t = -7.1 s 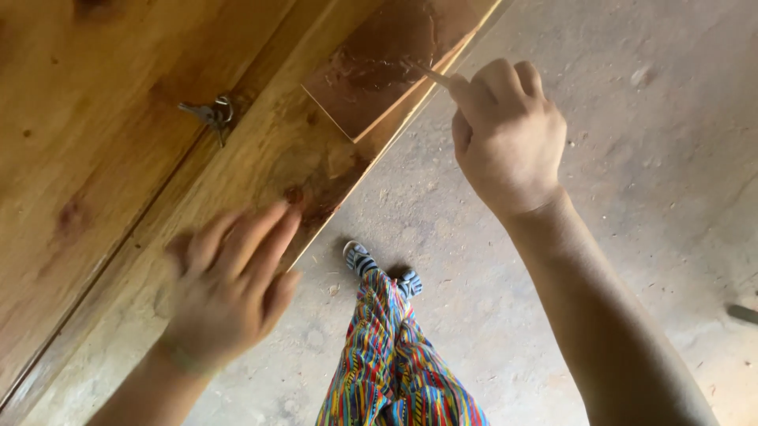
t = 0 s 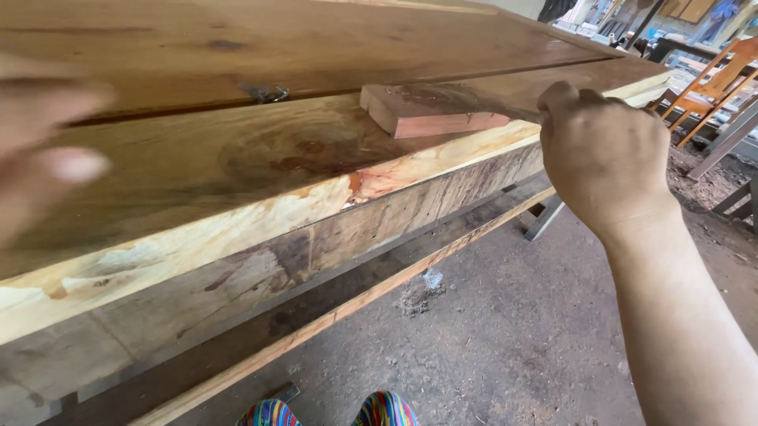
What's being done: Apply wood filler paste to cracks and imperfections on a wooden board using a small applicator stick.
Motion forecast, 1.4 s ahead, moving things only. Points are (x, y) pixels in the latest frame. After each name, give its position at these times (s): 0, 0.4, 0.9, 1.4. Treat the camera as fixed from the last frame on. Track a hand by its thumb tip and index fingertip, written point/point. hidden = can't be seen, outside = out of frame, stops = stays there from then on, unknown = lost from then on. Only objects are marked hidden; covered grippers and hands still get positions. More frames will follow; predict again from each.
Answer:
small thin applicator stick: (523, 115) (524, 112) (513, 106) (511, 105)
left hand: (130, 151)/(158, 88) (370, 151)/(354, 140) (374, 137)/(362, 149) (385, 131)/(368, 153)
right hand: (565, 99)/(565, 109) (556, 105)/(563, 120) (549, 111)/(549, 108) (546, 111)/(545, 107)

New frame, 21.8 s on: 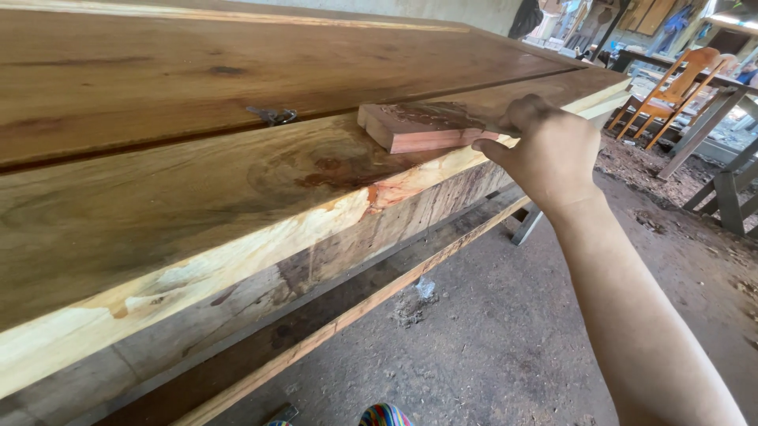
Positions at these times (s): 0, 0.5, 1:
small thin applicator stick: (500, 128) (481, 120) (484, 124)
right hand: (487, 148)/(510, 127) (503, 127)/(502, 122) (502, 127)/(497, 125)

